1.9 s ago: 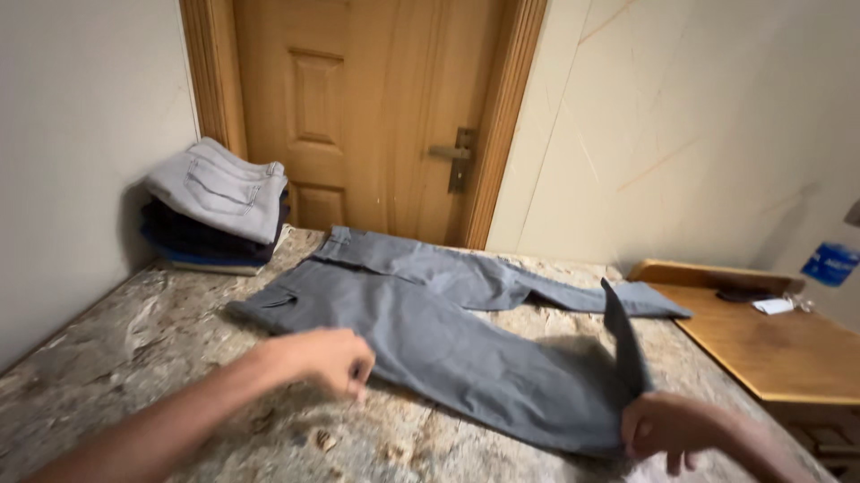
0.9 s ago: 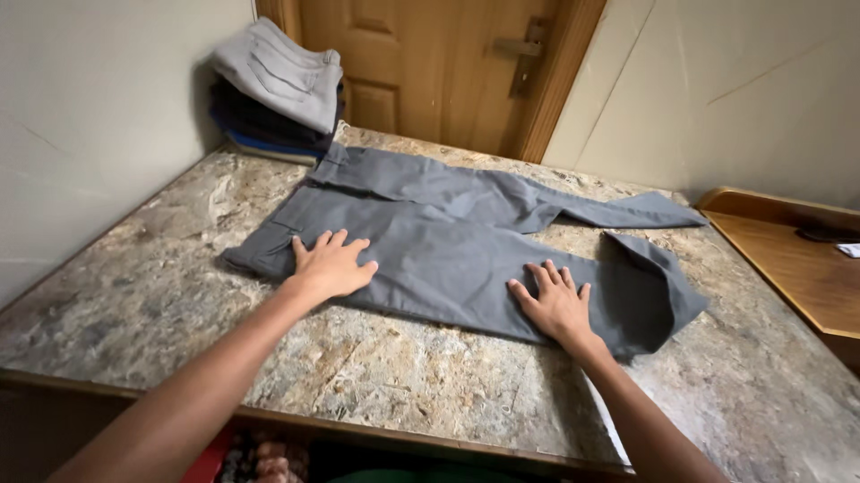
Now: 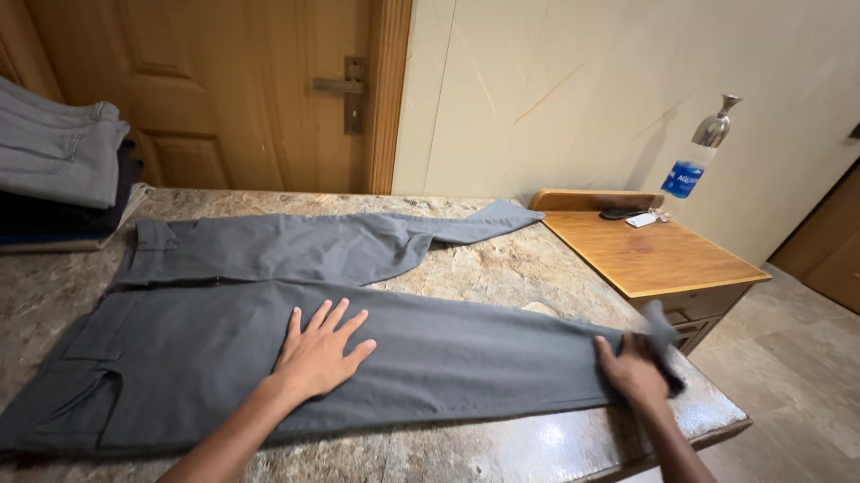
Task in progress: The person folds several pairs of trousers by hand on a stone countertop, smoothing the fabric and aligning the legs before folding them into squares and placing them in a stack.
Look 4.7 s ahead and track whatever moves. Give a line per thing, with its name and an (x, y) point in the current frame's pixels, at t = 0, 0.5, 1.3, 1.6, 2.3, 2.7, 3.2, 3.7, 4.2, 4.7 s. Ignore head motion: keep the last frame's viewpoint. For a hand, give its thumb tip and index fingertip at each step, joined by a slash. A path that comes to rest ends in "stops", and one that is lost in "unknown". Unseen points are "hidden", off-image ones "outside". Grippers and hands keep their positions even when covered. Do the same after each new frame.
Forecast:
dark gray trousers: (343, 293) (347, 304) (347, 304) (347, 304) (347, 304) (309, 352) (320, 339) (290, 332) (255, 333) (254, 324)
left hand: (370, 347)/(361, 312) (476, 324)/(471, 303) (500, 327)/(494, 302) (375, 333)/(366, 301) (92, 451)/(87, 403) (67, 395)/(44, 391) outside outside (11, 336)/(20, 343) (2, 322)/(14, 343)
right hand: (596, 337)/(627, 333) (535, 351)/(554, 329) (529, 325)/(542, 309) (482, 332)/(491, 310) (283, 328)/(291, 308) (101, 350)/(115, 349) (144, 322)/(146, 338) (61, 347)/(75, 336) (6, 335)/(8, 325) (12, 340)/(17, 327)

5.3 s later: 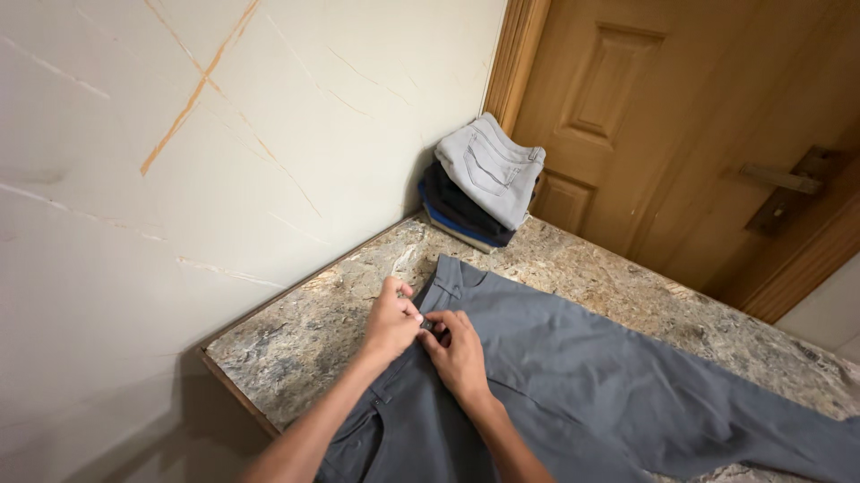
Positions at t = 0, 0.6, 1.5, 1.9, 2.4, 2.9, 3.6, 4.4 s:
dark gray trousers: (605, 449) (603, 459) outside outside outside outside outside (598, 354)
left hand: (414, 318)/(405, 295) (415, 315)/(411, 302) (472, 382)/(486, 357) (486, 387)/(485, 345) (532, 409)/(536, 370) (597, 481)/(592, 424) (449, 418)/(455, 373) (660, 315)/(661, 303)
right hand: (423, 333)/(430, 319) (419, 332)/(430, 324) (493, 421)/(519, 390) (578, 460)/(614, 428) (549, 425)/(587, 400) outside outside outside

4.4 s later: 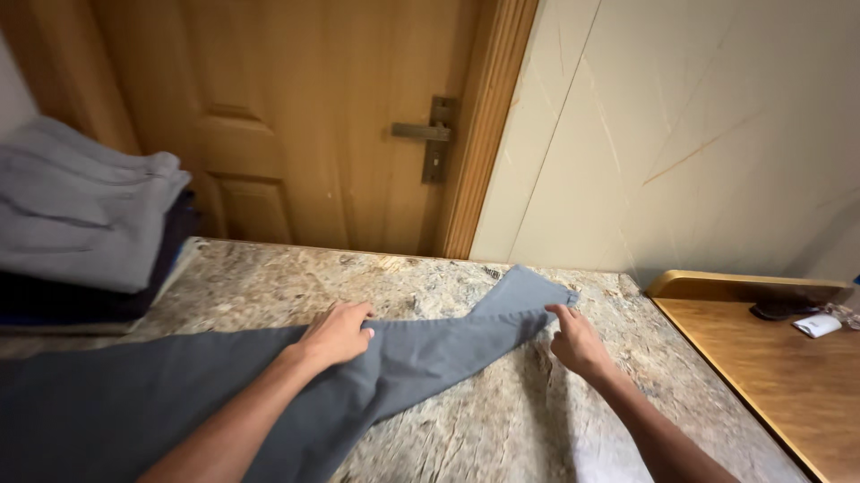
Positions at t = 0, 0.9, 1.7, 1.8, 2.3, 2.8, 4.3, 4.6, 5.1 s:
dark gray trousers: (302, 436) (360, 451) outside outside outside outside outside (325, 453) (345, 451)
left hand: (370, 331)/(369, 315) (411, 331)/(415, 330) (466, 428)/(459, 394) (500, 432)/(494, 390) (131, 402)/(128, 358) outside/(49, 471) outside outside (104, 445)/(110, 421)
right hand: (562, 339)/(549, 310) (580, 347)/(583, 325) (572, 390)/(588, 369) (511, 386)/(521, 370) (470, 391)/(484, 358) (318, 454)/(345, 410) outside (389, 384)/(400, 361) (369, 371)/(389, 380)

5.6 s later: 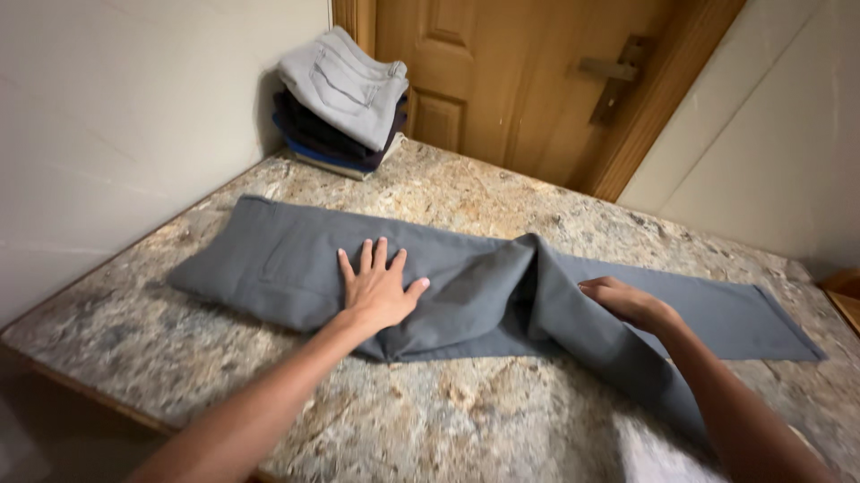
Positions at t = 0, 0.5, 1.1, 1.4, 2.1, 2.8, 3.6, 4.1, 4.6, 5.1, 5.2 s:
dark gray trousers: (477, 298) (432, 327) (423, 337) (422, 321) (481, 337) (474, 320) (524, 354) (524, 354) (524, 354) (527, 373) (523, 369)
left hand: (425, 284)/(399, 252) (350, 287)/(349, 250) (486, 277)/(488, 266) (583, 371)/(593, 345) (603, 334)/(594, 332) (627, 333)/(623, 325) (547, 340)/(543, 301) (587, 375)/(586, 338) (402, 276)/(410, 247) (412, 309)/(419, 268) (399, 287)/(409, 241)
right hand: (578, 292)/(572, 297) (569, 342)/(573, 347) (617, 406)/(617, 377) (674, 444)/(673, 436) outside/(842, 418) (850, 476)/outside (551, 347)/(569, 323) (773, 429)/(799, 419) (609, 373)/(636, 351) (673, 356)/(691, 341) (645, 341)/(661, 320)

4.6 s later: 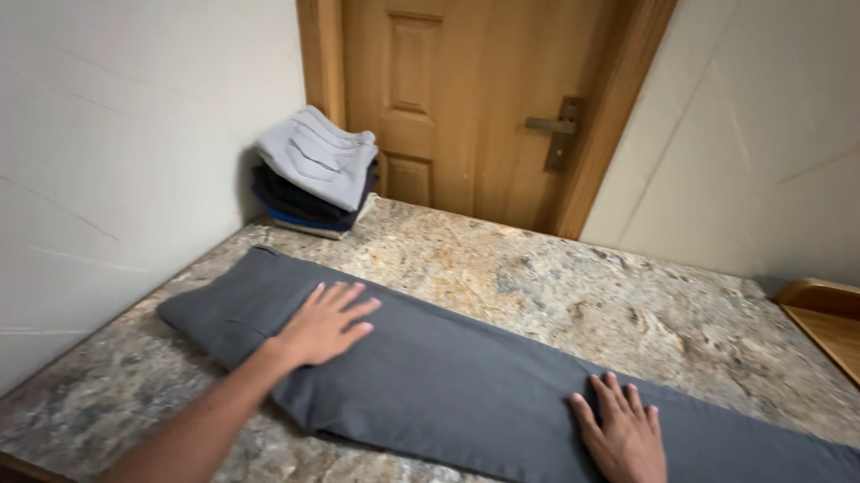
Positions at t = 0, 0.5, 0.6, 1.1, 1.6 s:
dark gray trousers: (464, 389) (474, 398) (467, 393) (465, 338) (368, 224)
left hand: (370, 328)/(377, 299) (381, 358)/(385, 318) (368, 338)/(374, 293) (348, 317)/(365, 296) (250, 248)/(276, 213)
right hand: (576, 399)/(599, 374) (634, 375)/(649, 359) (605, 363)/(618, 342) (590, 371)/(588, 348) (519, 311)/(513, 285)

